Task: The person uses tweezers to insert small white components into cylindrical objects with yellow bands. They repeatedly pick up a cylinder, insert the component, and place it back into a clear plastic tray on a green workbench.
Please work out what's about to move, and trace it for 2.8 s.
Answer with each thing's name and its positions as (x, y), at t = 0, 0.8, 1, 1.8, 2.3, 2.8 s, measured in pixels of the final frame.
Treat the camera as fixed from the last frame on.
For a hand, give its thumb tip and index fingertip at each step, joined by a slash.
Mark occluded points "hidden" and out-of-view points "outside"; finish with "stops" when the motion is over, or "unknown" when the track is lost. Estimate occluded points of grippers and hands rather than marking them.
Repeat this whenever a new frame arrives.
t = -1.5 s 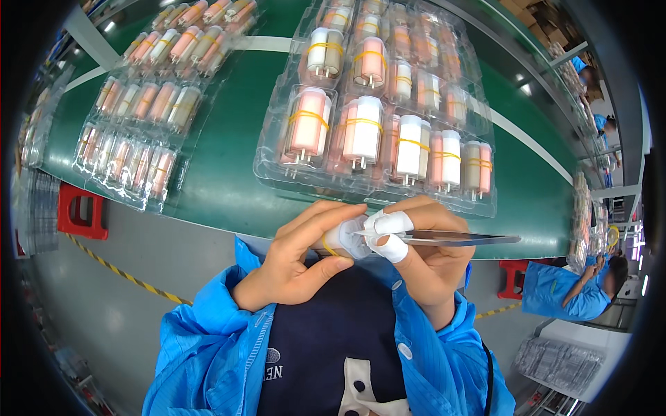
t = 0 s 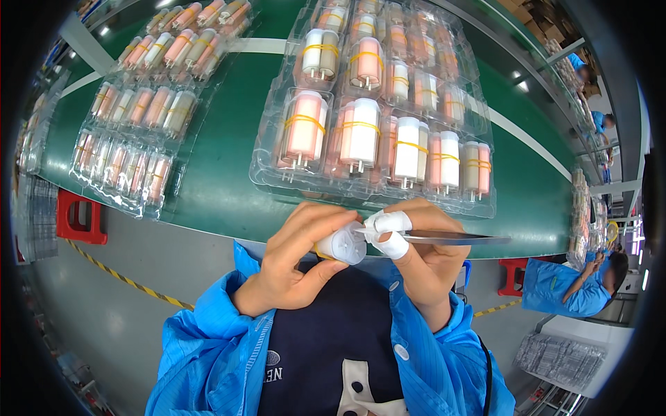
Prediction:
bundle of cylinders with yellow band: (341, 243) (338, 243) (330, 236) (324, 243) (339, 246) (341, 246)
metal tweezers: (437, 238) (442, 232) (466, 287) (451, 259) (441, 243) (438, 243)
left hand: (349, 264)/(349, 215) (343, 265)/(348, 211) (337, 267)/(335, 196) (305, 268)/(341, 206) (346, 266)/(345, 215) (346, 262)/(350, 219)
right hand: (379, 240)/(383, 223) (390, 234)/(394, 222) (392, 286)/(407, 271) (340, 342)/(352, 324) (383, 247)/(391, 225) (373, 239)/(378, 226)

